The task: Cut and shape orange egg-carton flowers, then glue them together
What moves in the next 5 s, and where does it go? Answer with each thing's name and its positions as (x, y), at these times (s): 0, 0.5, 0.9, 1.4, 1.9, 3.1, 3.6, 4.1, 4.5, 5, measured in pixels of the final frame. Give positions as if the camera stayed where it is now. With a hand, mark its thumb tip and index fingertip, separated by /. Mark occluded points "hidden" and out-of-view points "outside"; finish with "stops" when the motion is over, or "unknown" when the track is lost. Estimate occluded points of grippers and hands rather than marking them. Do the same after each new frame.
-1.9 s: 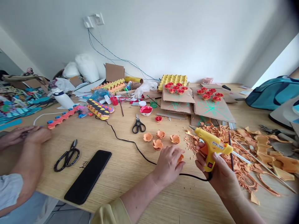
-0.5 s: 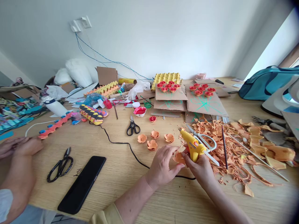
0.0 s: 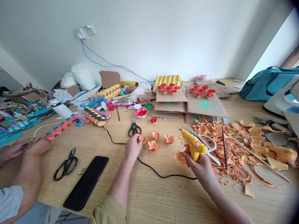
orange egg-carton flower: (181, 158) (181, 158) (181, 158) (181, 158) (181, 158) (181, 158) (181, 158) (181, 158) (181, 162) (172, 162)
orange egg-carton flower: (143, 139) (169, 155) (168, 153) stops
layered orange egg-carton flower: (153, 146) (153, 145) (153, 145) (153, 145) (143, 140) hidden (142, 139) stops
left hand: (140, 139)/(141, 137) (165, 149)/(168, 146) (158, 144)/(157, 138) (155, 149)/(154, 141) (146, 141)/(143, 133) (153, 138)/(154, 142) unknown

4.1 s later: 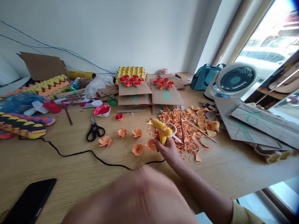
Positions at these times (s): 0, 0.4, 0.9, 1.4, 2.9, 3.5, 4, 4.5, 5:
yellow hot glue gun: (163, 131) (157, 135) (157, 137) (146, 140) (161, 139) (158, 143) (156, 142) (157, 146) (156, 149)
orange egg-carton flower: (151, 145) (149, 154) (140, 157) (129, 145) (146, 161) (146, 160) (144, 158) stops
left hand: (138, 218)/(140, 196) (146, 162)/(144, 145) (139, 161)/(139, 151) (126, 148)/(124, 141) (143, 168)/(144, 157) (144, 165)/(145, 156) (143, 162)/(144, 151) (141, 160)/(137, 154) (141, 158)/(140, 154)
right hand: (153, 139)/(155, 139) (147, 145)/(150, 142) (147, 145)/(150, 144) (141, 148)/(144, 147) (152, 147)/(153, 148) (146, 152)/(148, 152) (145, 153)/(147, 151) (145, 157)/(146, 156) (147, 158)/(146, 157)

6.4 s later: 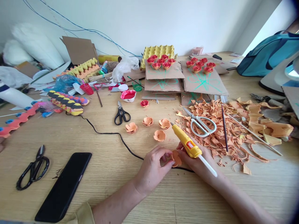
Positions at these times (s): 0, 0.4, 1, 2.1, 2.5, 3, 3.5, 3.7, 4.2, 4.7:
yellow hot glue gun: (187, 142) (192, 154) (185, 152) (185, 158) (186, 159) (186, 159) (185, 158) (185, 157) (186, 159) (186, 161)
left hand: (173, 162)/(173, 159) (172, 161)/(174, 158) (171, 161)/(175, 158) (172, 162)/(175, 161) (172, 163)/(175, 162) (172, 163)/(176, 162) (171, 165)/(176, 164) (174, 168)/(173, 165) (173, 166)/(174, 165) (174, 166)/(176, 164)
right hand: (179, 152)/(180, 150) (184, 164)/(184, 160) (180, 159)/(181, 159) (180, 164)/(181, 165) (179, 164)/(182, 167) (180, 165)/(182, 166) (179, 165)/(182, 164) (179, 165)/(182, 165) (179, 166)/(183, 167) (182, 166)/(183, 168)

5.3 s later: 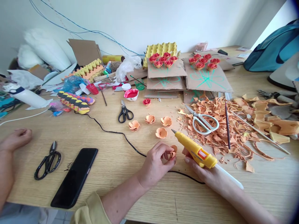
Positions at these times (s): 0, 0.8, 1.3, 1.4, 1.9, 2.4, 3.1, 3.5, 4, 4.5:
yellow hot glue gun: (196, 151) (196, 158) (196, 159) (197, 159) (196, 158) (197, 160) (196, 161) (196, 162) (204, 157) (217, 147)
orange egg-carton flower: (172, 152) (163, 145) (163, 145) (163, 145) (163, 144) (163, 145) (164, 145) (163, 145) (164, 145) (166, 147)
left hand: (172, 156)/(174, 154) (165, 147)/(166, 144) (165, 148)/(167, 144) (165, 148)/(167, 144) (165, 148)/(167, 143) (166, 149)/(168, 144) (166, 148)/(168, 143) (164, 148)/(167, 143) (164, 148)/(166, 146) (165, 150)/(168, 149)
right hand: (186, 156)/(186, 159) (189, 169)/(186, 170) (188, 169)/(186, 161) (189, 169)/(185, 161) (188, 168)/(184, 156) (188, 170)/(184, 159) (187, 169)/(186, 170) (186, 170)/(188, 172) (198, 165)/(196, 174) (221, 152)/(209, 161)

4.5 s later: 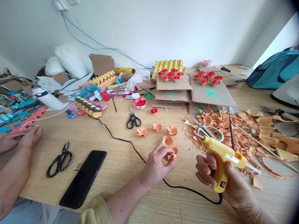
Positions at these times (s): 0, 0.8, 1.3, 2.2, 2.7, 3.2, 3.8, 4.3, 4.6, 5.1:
yellow hot glue gun: (222, 157) (196, 153) stops
orange egg-carton flower: (173, 155) (178, 162) (180, 162) (182, 164) (183, 165) (182, 164) (182, 164) stops
left hand: (172, 158)/(175, 156) (182, 167)/(183, 163) (182, 167)/(182, 163) (178, 167)/(184, 164) (178, 167)/(184, 165) (179, 167)/(184, 165) (177, 165)/(181, 165) (177, 164)/(182, 162) (177, 165)/(183, 162) (175, 162)/(179, 160)
right hand: (226, 162)/(215, 170) (183, 161)/(185, 160) (184, 161)/(187, 160) (186, 160)/(188, 158) (186, 162)/(187, 162) (185, 161)/(186, 161) (185, 160)/(185, 158) (185, 161)/(184, 158) (184, 161)/(184, 158) (185, 159)/(183, 161)

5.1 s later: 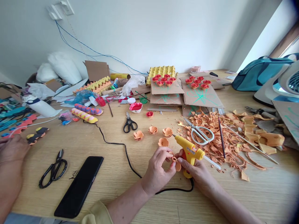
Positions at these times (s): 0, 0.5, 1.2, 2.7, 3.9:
yellow hot glue gun: (190, 152) (193, 151) (190, 151) (184, 156) (179, 155)
left hand: (171, 162)/(174, 160) (173, 161)/(174, 158) (173, 163)/(175, 162) (171, 167)/(173, 167) (167, 166)/(171, 166)
right hand: (180, 158)/(178, 160) (181, 157)/(181, 157) (177, 157)/(179, 161) (175, 165)/(175, 163) (171, 162)/(175, 163)

